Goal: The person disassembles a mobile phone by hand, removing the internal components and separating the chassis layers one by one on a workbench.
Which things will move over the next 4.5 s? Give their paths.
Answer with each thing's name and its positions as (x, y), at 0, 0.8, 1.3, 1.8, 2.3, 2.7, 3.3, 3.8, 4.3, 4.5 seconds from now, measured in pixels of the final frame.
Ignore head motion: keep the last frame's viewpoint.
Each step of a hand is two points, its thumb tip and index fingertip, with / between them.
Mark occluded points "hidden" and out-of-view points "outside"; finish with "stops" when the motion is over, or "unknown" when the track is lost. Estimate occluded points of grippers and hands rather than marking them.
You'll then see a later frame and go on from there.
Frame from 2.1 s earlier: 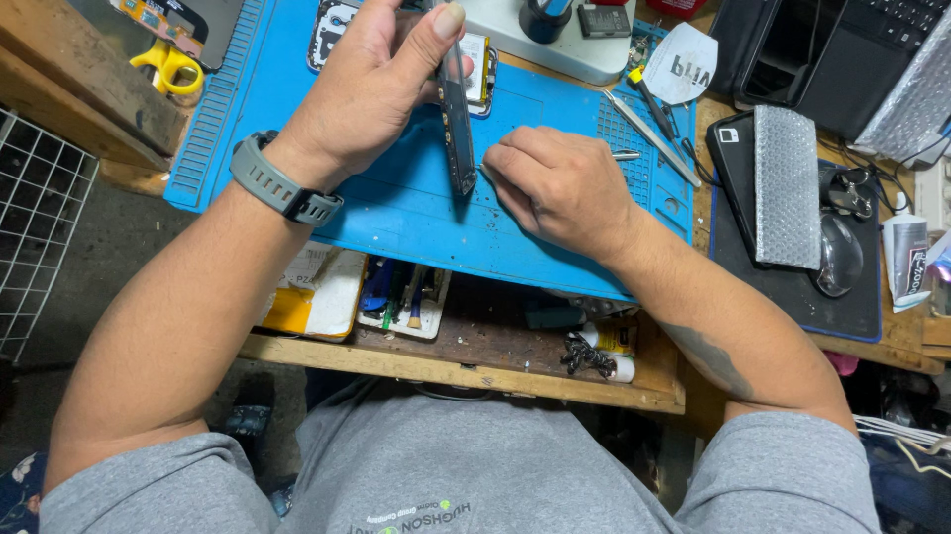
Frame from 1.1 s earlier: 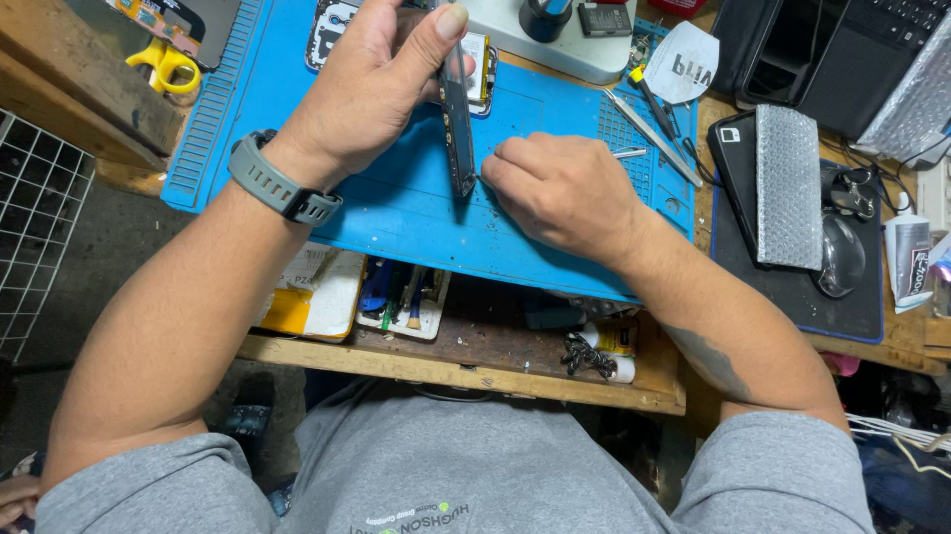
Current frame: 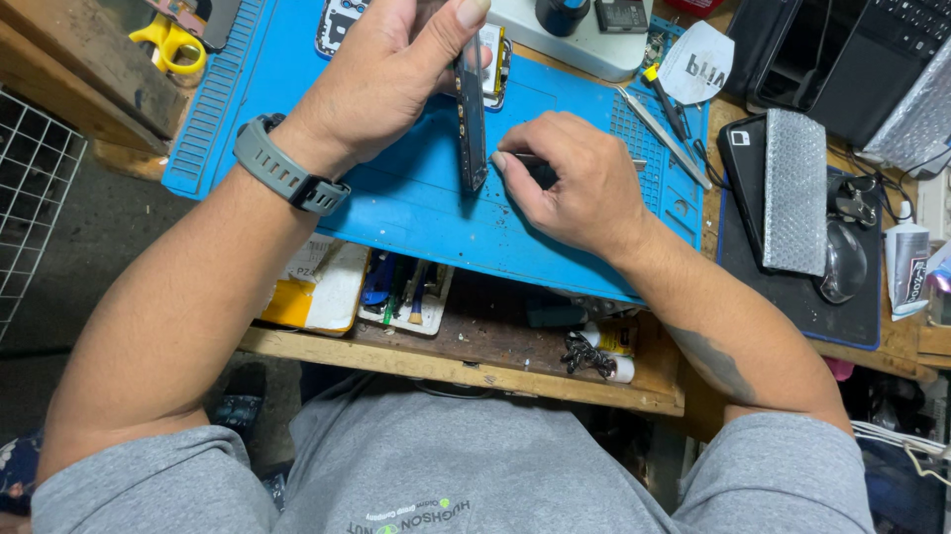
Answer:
black phone chassis frame: (470, 98) (473, 100) (472, 102) (470, 103) (469, 103) (470, 104) (469, 103) (473, 121) (459, 113) (457, 114)
left hand: outside/(501, 10) outside/(502, 13) outside/(502, 10) (489, 1)/(493, 18) outside/(493, 19) outside/(496, 11) (482, 139)/(457, 6) (487, 203)/(471, 70) (477, 176)/(447, 44) (479, 170)/(444, 36)
right hand: (497, 160)/(507, 154) (497, 164)/(504, 160) (495, 166)/(504, 153) (497, 168)/(507, 157) (498, 171)/(504, 158) stops

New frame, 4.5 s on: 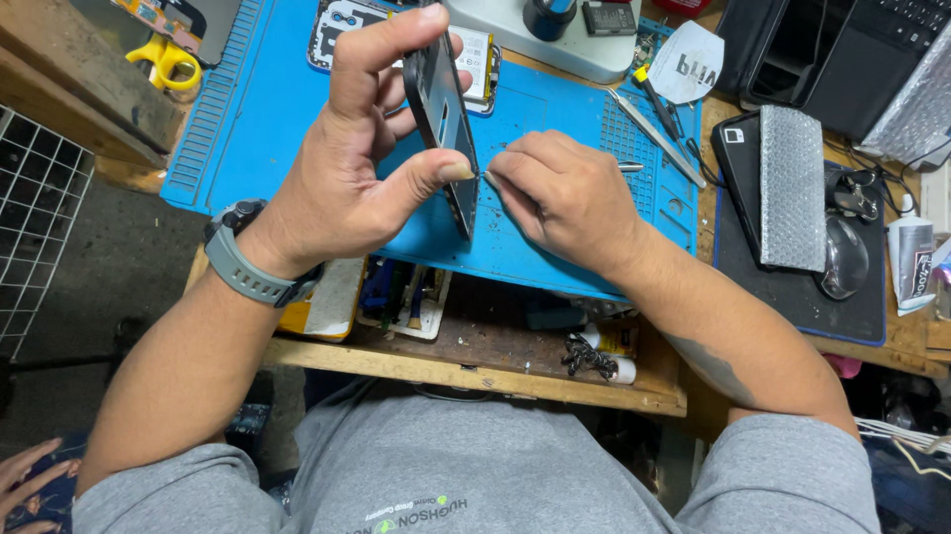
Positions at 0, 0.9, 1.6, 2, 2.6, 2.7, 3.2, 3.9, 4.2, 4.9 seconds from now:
left hand: (466, 175)/(424, 46) (470, 212)/(438, 99) (466, 197)/(424, 73) (469, 206)/(432, 86) (473, 233)/(453, 116) (474, 228)/(448, 115) (474, 223)/(452, 116) (471, 225)/(449, 116) (462, 204)/(428, 82) (460, 191)/(429, 70)

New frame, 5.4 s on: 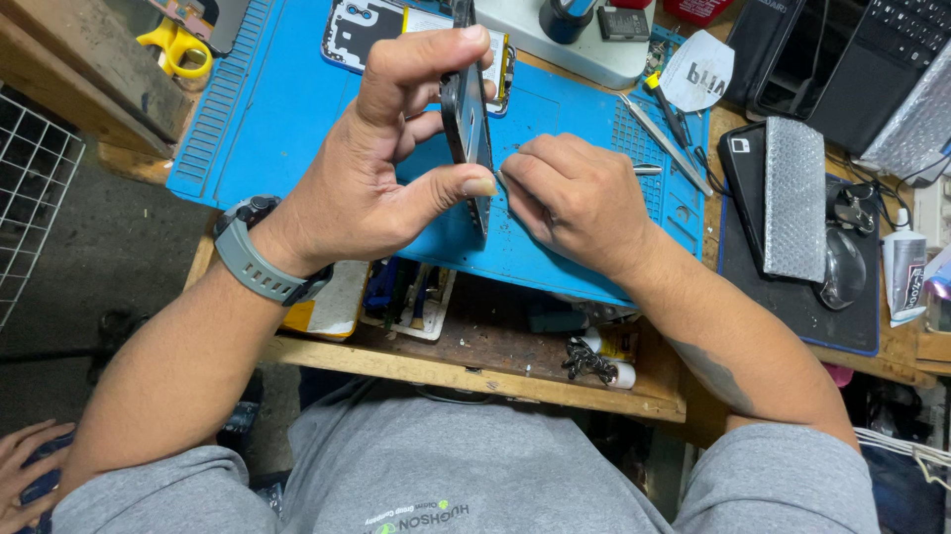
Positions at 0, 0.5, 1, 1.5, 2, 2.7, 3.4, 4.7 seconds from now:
slim metal scraping tool: (645, 169) (645, 172) (645, 165) (643, 165) (655, 162) (534, 162) (519, 155) (514, 144)
left hand: (486, 192)/(461, 70) (479, 184)/(454, 62) (486, 206)/(464, 84) (490, 211)/(469, 89) (487, 213)/(463, 94) (496, 223)/(460, 103) (475, 191)/(426, 62) (500, 201)/(453, 42)
right hand: (504, 185)/(510, 170) (503, 183)/(508, 168) (510, 184)/(511, 168) (513, 188)/(509, 172) (522, 165)/(522, 153) (552, 141)/(565, 150) (518, 163)/(523, 150) (530, 162)/(529, 143)

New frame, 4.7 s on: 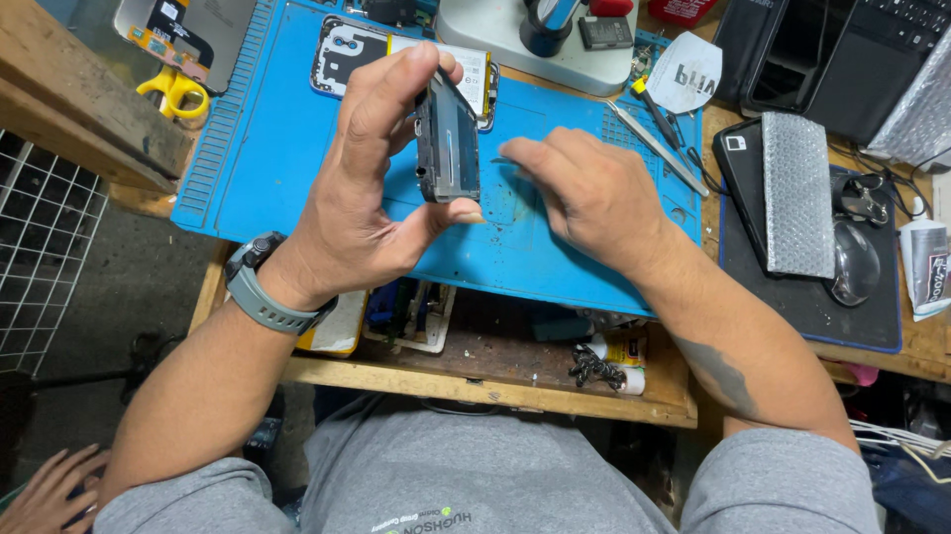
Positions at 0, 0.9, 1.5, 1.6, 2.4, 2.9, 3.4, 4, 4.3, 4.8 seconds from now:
black phone chassis frame: (449, 136) (452, 152) stops
slim metal scraping tool: (502, 160) (634, 171) stops
left hand: (485, 219)/(421, 76) (494, 228)/(439, 103) (493, 226)/(436, 105) (493, 226)/(436, 105) (492, 222)/(439, 107) (489, 214)/(439, 101) (493, 221)/(440, 109) (492, 220)/(443, 107) (495, 226)/(448, 111) (497, 226)/(450, 114)
right hand: (520, 177)/(517, 159) (495, 185)/(502, 173) (497, 189)/(502, 175) (496, 189)/(502, 176) (499, 189)/(500, 174) (491, 210)/(497, 190) (497, 191)/(498, 176) (492, 215)/(496, 190) (488, 204)/(496, 177) (495, 201)/(496, 182)

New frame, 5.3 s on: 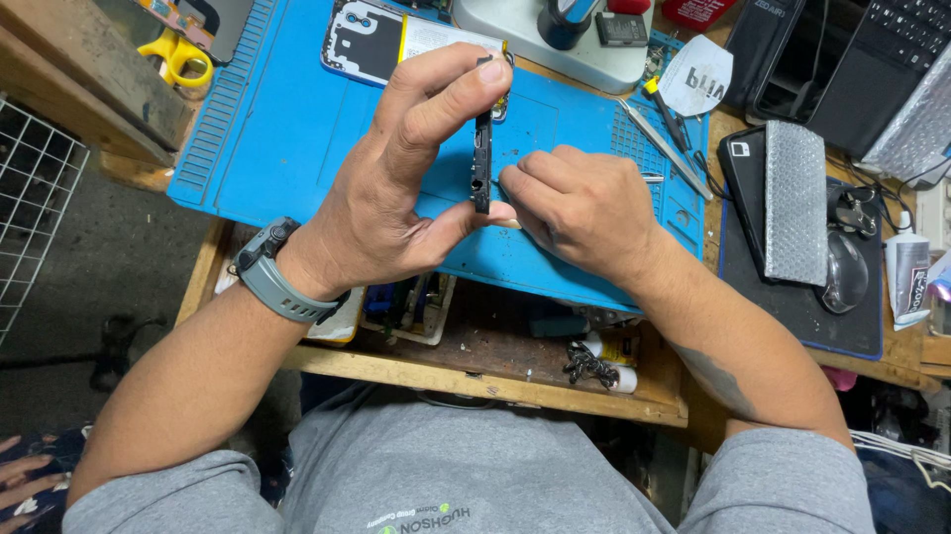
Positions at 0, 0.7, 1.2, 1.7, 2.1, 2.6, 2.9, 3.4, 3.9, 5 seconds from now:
black phone chassis frame: (481, 142) (472, 125) (475, 131) (476, 132) (476, 139) (474, 138) (475, 147) (476, 160) (480, 194) (472, 178)
slim metal scraping tool: (651, 178) (640, 163) (641, 172) (645, 169) (641, 171) (642, 176) (639, 178) (642, 175) (641, 174) (533, 183)
left hand: (515, 215)/(490, 98) (502, 201)/(454, 64) (507, 203)/(466, 78) (505, 203)/(468, 76) (508, 211)/(469, 83) (505, 212)/(470, 88) (508, 217)/(477, 98) (503, 233)/(477, 118) (503, 254)/(484, 198) (497, 254)/(474, 166)
right hand: (501, 207)/(509, 182) (513, 191)/(510, 171) (512, 193)/(510, 173) (513, 198)/(511, 176) (513, 198)/(510, 177) (509, 189)/(510, 171) (509, 194)/(507, 175) (509, 180)/(510, 166) (513, 192)/(510, 175) (507, 184)/(507, 174)

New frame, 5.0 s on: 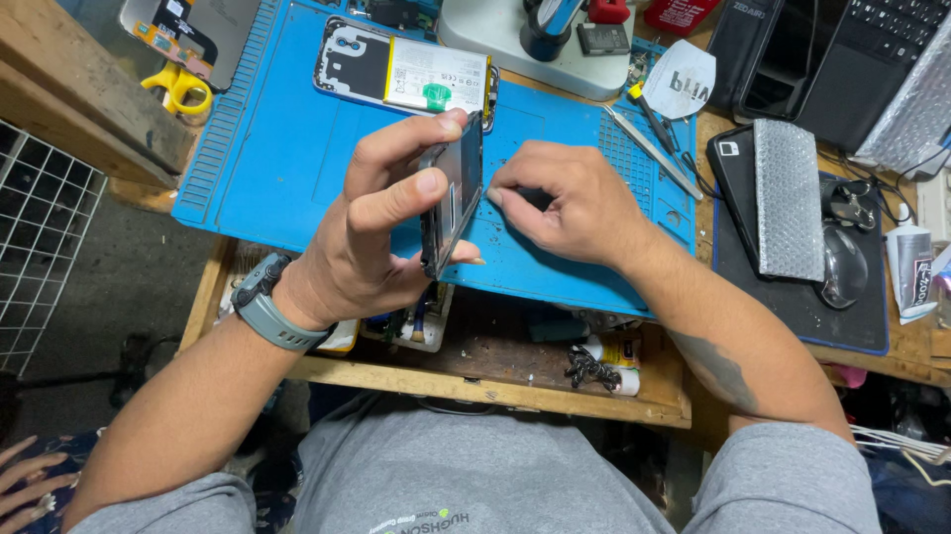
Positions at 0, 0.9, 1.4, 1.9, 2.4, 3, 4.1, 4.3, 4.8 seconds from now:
black phone chassis frame: (453, 193) (462, 219) (451, 208) (469, 234) (475, 243) (476, 243) (450, 205) (452, 206) (457, 211)
slim metal scraping tool: (523, 193) (629, 178) (490, 179) (632, 166) (633, 166) (635, 172) (637, 157) stops
left hand: (485, 265)/(449, 183) (486, 294)/(465, 283) (481, 275)/(440, 238) (483, 296)/(473, 300) (485, 285)/(493, 314) (490, 287)/(499, 316) (486, 277)/(443, 180) (488, 276)/(452, 183) (488, 275)/(464, 195)
right hand: (498, 194)/(498, 185) (498, 186)/(500, 173) (498, 187)/(500, 169) (508, 176)/(511, 163) (502, 183)/(509, 174) (502, 186)/(506, 176) (500, 176)/(506, 164) (502, 179)/(505, 165) (510, 190)/(504, 172)

